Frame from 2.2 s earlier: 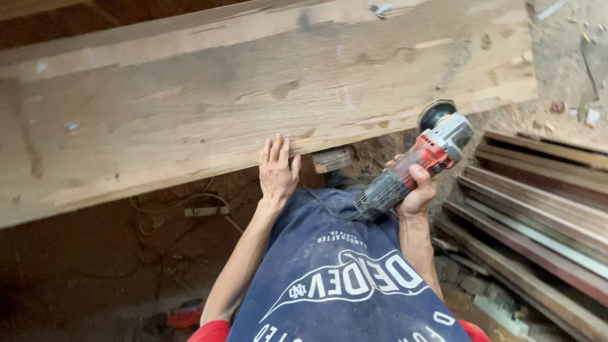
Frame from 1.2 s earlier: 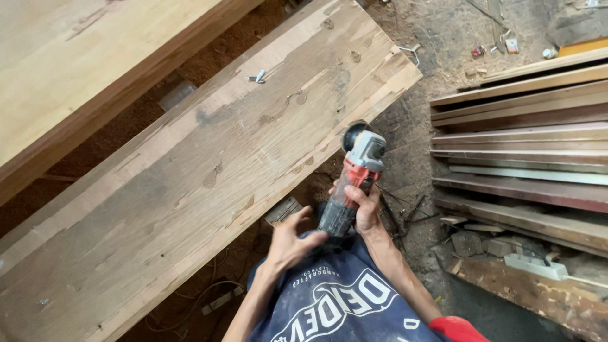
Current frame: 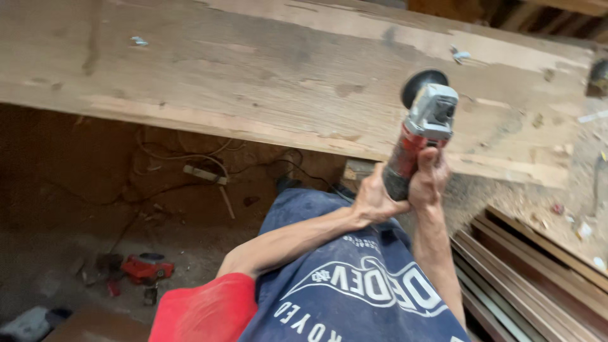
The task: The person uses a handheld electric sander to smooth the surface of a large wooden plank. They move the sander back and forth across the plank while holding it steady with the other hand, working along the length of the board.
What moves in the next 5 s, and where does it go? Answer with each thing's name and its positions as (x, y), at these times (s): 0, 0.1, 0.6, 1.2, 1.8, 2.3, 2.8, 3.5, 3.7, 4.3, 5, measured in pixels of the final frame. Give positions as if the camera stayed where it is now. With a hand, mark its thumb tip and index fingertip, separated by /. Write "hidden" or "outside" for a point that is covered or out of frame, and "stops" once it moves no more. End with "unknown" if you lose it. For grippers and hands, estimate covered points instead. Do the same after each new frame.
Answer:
red and grey electric sander: (418, 136) (412, 134) (392, 148) (386, 163) (371, 155) (400, 165) (440, 178) (402, 156) (386, 135) (378, 118) (402, 125)
left hand: (410, 204)/(392, 165) (411, 204)/(390, 164) (381, 225)/(372, 205) (294, 107)/(278, 85) (293, 107)/(279, 84) (306, 109)/(291, 85) (339, 112)/(327, 86) (322, 110)/(315, 90) (318, 106)/(307, 86) (318, 106)/(309, 84) (323, 107)/(315, 85)
right hand: (431, 155)/(424, 130) (429, 152)/(418, 129) (377, 160)/(396, 136) (369, 163)/(389, 151) (354, 158)/(377, 146) (386, 167)/(410, 157) (426, 171)/(447, 166) (388, 154)/(401, 144) (372, 133)/(387, 123) (363, 118)/(378, 108) (389, 127)/(407, 117)

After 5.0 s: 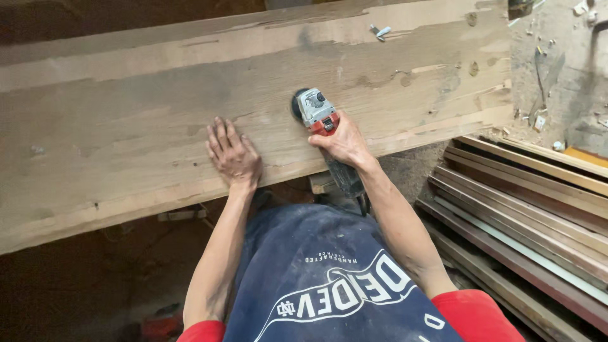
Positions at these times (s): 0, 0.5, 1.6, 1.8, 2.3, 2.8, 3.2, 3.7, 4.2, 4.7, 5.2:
red and grey electric sander: (326, 133) (314, 132) (408, 108) (364, 121) (420, 116) (429, 114) (429, 105) (370, 119) (431, 117) (419, 120) (413, 131)
left hand: (245, 138)/(227, 120) (239, 141)/(219, 124) (312, 132)/(299, 110) (315, 132)/(302, 107) (316, 131)/(303, 108) (315, 129)/(308, 111) (316, 128)/(310, 112) (313, 127)/(309, 112) (312, 129)/(309, 114) (309, 129)/(304, 114) (269, 41)/(251, 17)
right hand: (313, 141)/(329, 121) (299, 136)/(314, 119) (394, 101)/(395, 98) (352, 124)/(366, 108) (407, 113)/(414, 104) (421, 110)/(423, 108) (417, 101)/(423, 98) (358, 124)/(370, 109) (416, 114)/(419, 105) (408, 116)/(415, 110) (402, 124)/(403, 117)

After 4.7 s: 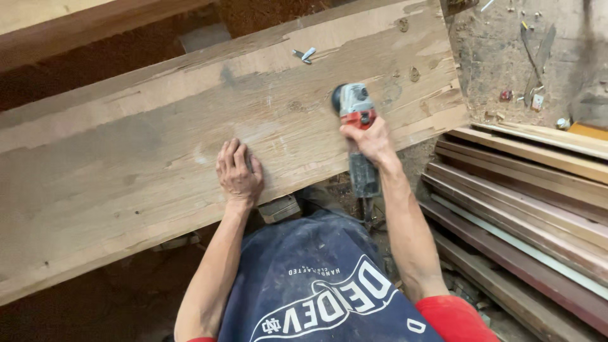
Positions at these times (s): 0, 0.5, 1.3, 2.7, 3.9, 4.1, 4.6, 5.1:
red and grey electric sander: (359, 130) (353, 142) (354, 143) (297, 158) (352, 144) (309, 157) (356, 143) (354, 141)
left hand: (253, 156)/(244, 143) (200, 79)/(176, 61) (183, 89)/(154, 89) (223, 121)/(212, 104) (230, 111)/(220, 96) stops
right hand: (345, 128)/(355, 120) (340, 138)/(343, 130) (342, 140)/(352, 132) (281, 166)/(298, 141) (335, 145)/(355, 131) (299, 169)/(316, 143) (341, 141)/(352, 134) (338, 138)/(355, 129)

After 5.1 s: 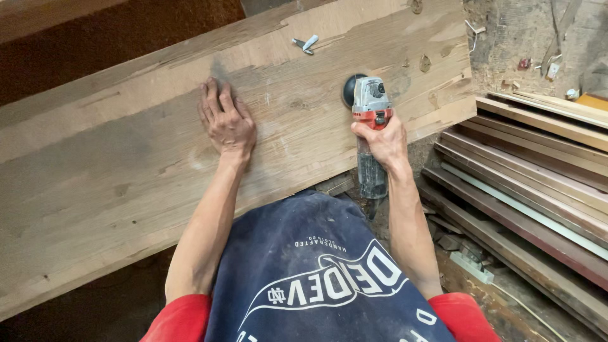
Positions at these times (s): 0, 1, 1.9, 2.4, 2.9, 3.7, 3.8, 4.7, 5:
red and grey electric sander: (371, 128) (333, 153) (362, 145) (391, 141) (425, 148) (434, 113) (430, 112) (411, 108) (418, 112)
left hand: (238, 100)/(226, 83) (234, 99)/(227, 84) (237, 99)/(229, 86) (257, 112)/(249, 98) (325, 134)/(316, 115) stops
right hand: (355, 125)/(372, 114) (320, 161)/(339, 135) (348, 150)/(366, 131) (379, 147)/(396, 130) (412, 148)/(429, 132) (417, 110)/(429, 100) (415, 110)/(427, 100) (398, 105)/(419, 92) (403, 112)/(418, 99)

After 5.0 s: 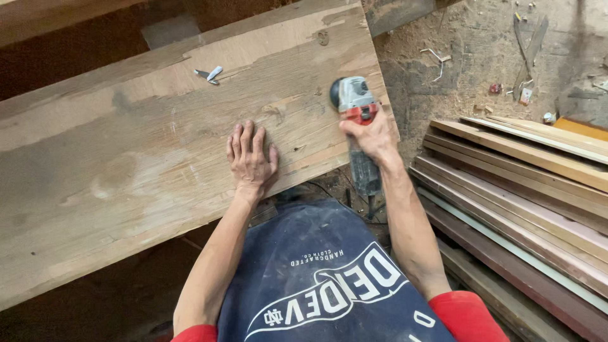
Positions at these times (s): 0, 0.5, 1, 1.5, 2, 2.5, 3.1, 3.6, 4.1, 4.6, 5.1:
red and grey electric sander: (360, 125) (360, 120) (370, 123) (376, 120) (381, 134) (370, 133) (349, 132) (365, 133) (381, 118) (352, 102) (356, 67)
right hand: (343, 126)/(362, 113) (343, 121)/(364, 110) (354, 121)/(369, 107) (362, 122)/(381, 107) (359, 137)/(379, 119) (353, 135)/(372, 119) (332, 135)/(350, 120) (349, 132)/(366, 116) (364, 120)/(382, 103) (336, 105)/(355, 89) (344, 62)/(356, 56)

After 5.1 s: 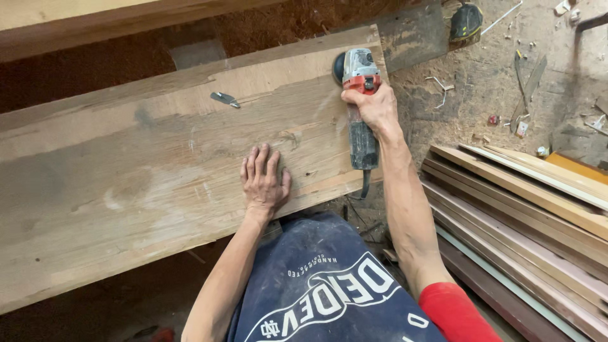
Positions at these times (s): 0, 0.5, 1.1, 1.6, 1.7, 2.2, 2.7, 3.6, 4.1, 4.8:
red and grey electric sander: (361, 100) (377, 93) (376, 97) (372, 96) (371, 101) (367, 98) (371, 103) (373, 103) (386, 103) (379, 102)
left hand: (285, 170)/(277, 151) (286, 171)/(277, 152) (287, 169)/(278, 149) (267, 139)/(252, 123) (266, 140)/(251, 122) (271, 138)/(256, 121) (270, 137)/(256, 122) (272, 136)/(258, 119) stops
right hand: (351, 95)/(361, 89) (359, 93)/(371, 85) (360, 100)/(369, 94) (356, 93)/(370, 85) (351, 99)/(368, 86) (357, 100)/(370, 90) (353, 103)/(371, 92) (358, 105)/(378, 89) (366, 101)/(383, 90) (364, 103)/(385, 87)

